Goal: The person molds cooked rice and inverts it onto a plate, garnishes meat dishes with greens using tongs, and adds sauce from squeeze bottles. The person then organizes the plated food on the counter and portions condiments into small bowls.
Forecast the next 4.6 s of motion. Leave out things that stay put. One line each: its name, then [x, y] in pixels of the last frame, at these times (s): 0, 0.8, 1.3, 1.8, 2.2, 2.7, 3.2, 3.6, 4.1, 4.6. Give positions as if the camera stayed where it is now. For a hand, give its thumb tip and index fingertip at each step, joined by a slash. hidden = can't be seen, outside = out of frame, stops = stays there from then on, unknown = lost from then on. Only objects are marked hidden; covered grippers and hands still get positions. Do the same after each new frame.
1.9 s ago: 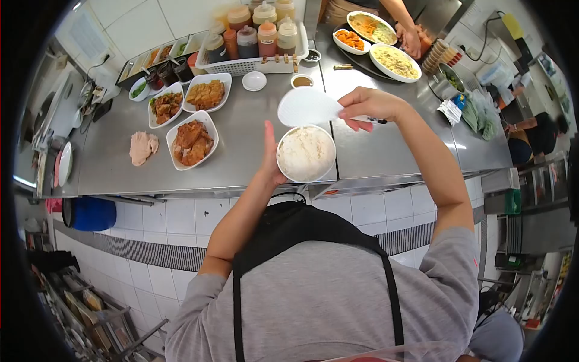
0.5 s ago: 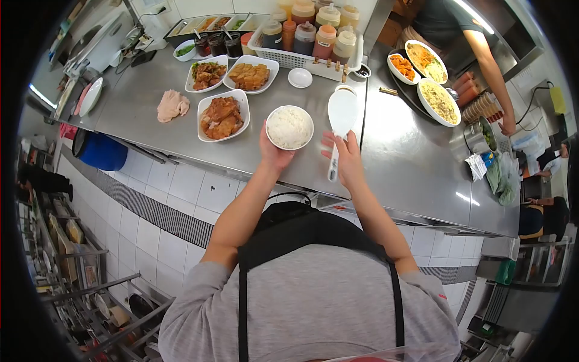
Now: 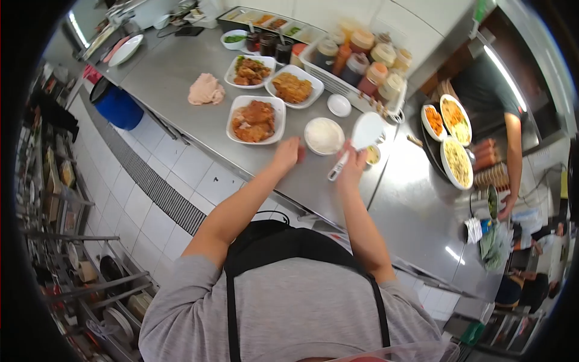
white plastic rice paddle: [363, 138] [123, 92] [120, 50] hidden hidden hidden hidden hidden hidden [127, 53]
round metal rice mold: hidden hidden hidden [108, 28] [124, 24] [123, 17] [120, 19] [120, 17] [107, 23] [105, 28]
left hand: [298, 137]/[303, 142] [93, 141]/[97, 139] [84, 88]/[87, 87] [77, 83]/[79, 82] [97, 34]/[99, 32] [125, 19]/[126, 19] [123, 15]/[126, 17] [122, 15]/[123, 17] [101, 26]/[109, 21] [98, 33]/[106, 25]
right hand: [354, 145]/[356, 141] [118, 107]/[119, 111] [123, 53]/[125, 47] [111, 30]/[113, 29] [129, 20]/[130, 19] [129, 11]/[130, 11] [134, 19]/[136, 18] [130, 13]/[132, 12] [105, 16]/[107, 14] [126, 53]/[129, 48]

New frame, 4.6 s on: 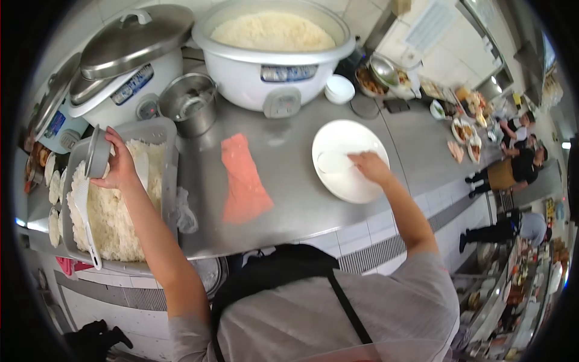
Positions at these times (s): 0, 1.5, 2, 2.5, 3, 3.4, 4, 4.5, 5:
white plastic rice paddle: [340, 163] [264, 45] outside [257, 27] [275, 48] outside outside [255, 2] outside
round metal rice mold: [98, 152] [192, 15] [233, 11] [232, 12] [230, 11] [240, 15] [245, 10] [239, 9] [249, 11]
left hand: [90, 180]/[96, 142] [173, 21]/[175, 14] [211, 5]/[222, 6] [205, 8]/[220, 6] [206, 9]/[218, 5] [213, 9]/[228, 9] [215, 8]/[230, 7] [215, 6]/[230, 2] outside
right hand: [358, 163]/[349, 153] [281, 44]/[264, 40] outside [271, 19]/[253, 14] [285, 44]/[274, 42] outside [282, 3]/outside [269, 19]/[263, 3] [279, 5]/outside

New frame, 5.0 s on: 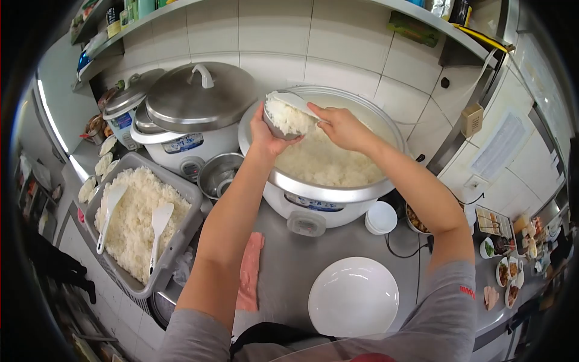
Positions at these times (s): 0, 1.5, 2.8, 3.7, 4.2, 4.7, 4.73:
white plastic rice paddle: [299, 104] [319, 114] [131, 248] [306, 295] [426, 331] [367, 258] [369, 259]
round metal rice mold: [287, 118] [269, 108] [150, 262] [297, 283] [367, 303] [354, 300] [354, 301]
left hand: [263, 98]/[286, 96] [239, 102]/[260, 89] [125, 242]/[140, 230] [279, 265]/[309, 266] [368, 315]/[383, 298] [352, 275]/[354, 259] [351, 275]/[354, 259]
right hand: [320, 117]/[309, 107] [310, 119]/[315, 93] [156, 251]/[125, 243] [327, 323]/[315, 310] [412, 347]/[425, 335] [371, 276]/[376, 272] [371, 276]/[376, 272]

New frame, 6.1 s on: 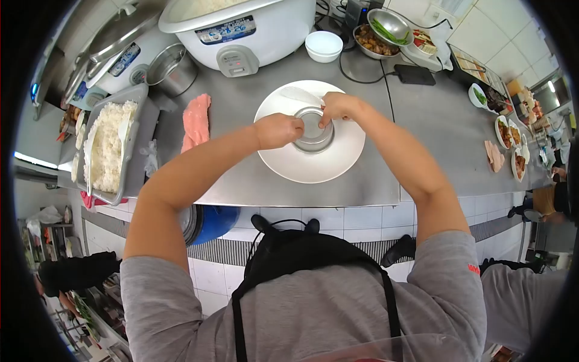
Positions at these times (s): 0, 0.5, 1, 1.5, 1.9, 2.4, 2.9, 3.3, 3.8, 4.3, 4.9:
white plastic rice paddle: [304, 96] [322, 90] [401, 130] [287, 127] [292, 54] [217, 77] [312, 133] [308, 149] [326, 155] [307, 158] [289, 143]
round metal rice mold: [312, 129] [313, 127] [312, 125] [234, 87] [214, 126] [176, 79] [172, 67] stops
flat metal mold disc: [311, 124] [316, 125] [317, 122] [311, 119] [305, 101] [170, 84] hidden hidden hidden hidden hidden
left hand: [291, 135]/[297, 130] [302, 145]/[305, 133] [303, 140]/[304, 128] [223, 87]/[223, 71] [181, 124]/[200, 122] [145, 87]/[158, 80] [171, 66]/[159, 53] [159, 86]/[153, 74] [160, 136]/[158, 124] [160, 145]/[159, 134] [157, 150]/[155, 139]
right hand: [322, 126]/[328, 114] [322, 119]/[331, 118] [377, 143]/[378, 135] [314, 142]/[317, 137] [304, 93]/[314, 92] [228, 89]/[240, 78] [336, 158]/[341, 140] [335, 159]/[334, 152] [355, 166]/[349, 159] [335, 171]/[330, 166] [306, 154]/[311, 144]

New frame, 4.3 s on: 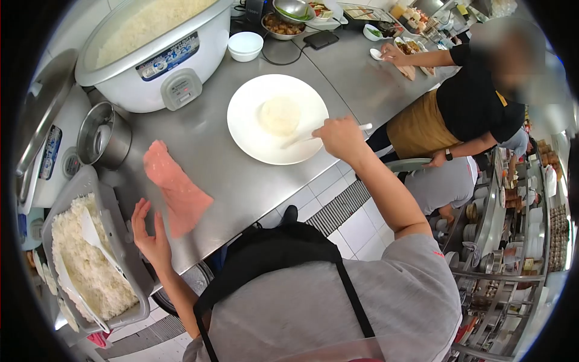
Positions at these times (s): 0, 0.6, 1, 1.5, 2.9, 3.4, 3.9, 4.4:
white plastic rice paddle: [305, 136] [283, 132] [75, 128] [78, 126] hidden hidden hidden hidden
steel rice cooker lid: [43, 109] [43, 109] [43, 109] [39, 105] [157, 11] outside stops
left hand: [155, 212]/[148, 201] [155, 220]/[146, 210] [123, 247]/[114, 239] unknown
right hand: [328, 134]/[319, 134] [299, 135]/[295, 126] [99, 106]/[93, 103] [119, 192]/[116, 187] [332, 216]/[331, 210] [342, 209]/[346, 208] [399, 193]/[400, 180] [420, 150]/[418, 146]

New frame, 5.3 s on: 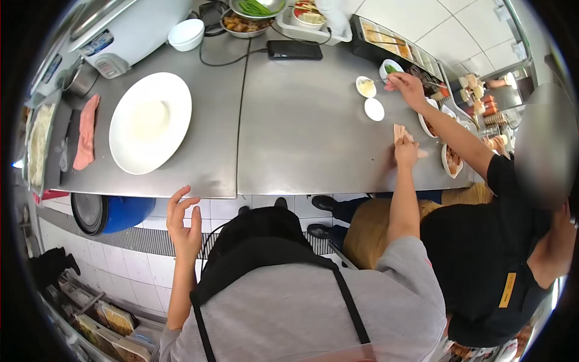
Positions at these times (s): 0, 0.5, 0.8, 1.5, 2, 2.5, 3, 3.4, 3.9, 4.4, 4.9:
pale peach cloth: [404, 140] [320, 118] [295, 77] [307, 216] [299, 146] [298, 147] [297, 148] [297, 148] [298, 168] [288, 167] [290, 169]
left hand: [196, 205]/[198, 199] [186, 201]/[187, 194] [158, 232]/[157, 226] [183, 193]/[185, 187] [283, 188]/[291, 178] [231, 193]/[234, 186] [218, 196]/[221, 191] [266, 182]/[270, 153] [288, 172]/[291, 165] [226, 174]/[227, 161] [214, 172]/[215, 163]
right hand: [402, 135]/[403, 137] [324, 115]/[326, 112] [277, 79]/[284, 65] [309, 216]/[305, 215] [274, 166]/[282, 145] [272, 167]/[282, 146] [273, 166]/[282, 147] [272, 166]/[281, 145] [305, 173]/[307, 169] [291, 174]/[300, 161] [342, 145]/[356, 131]

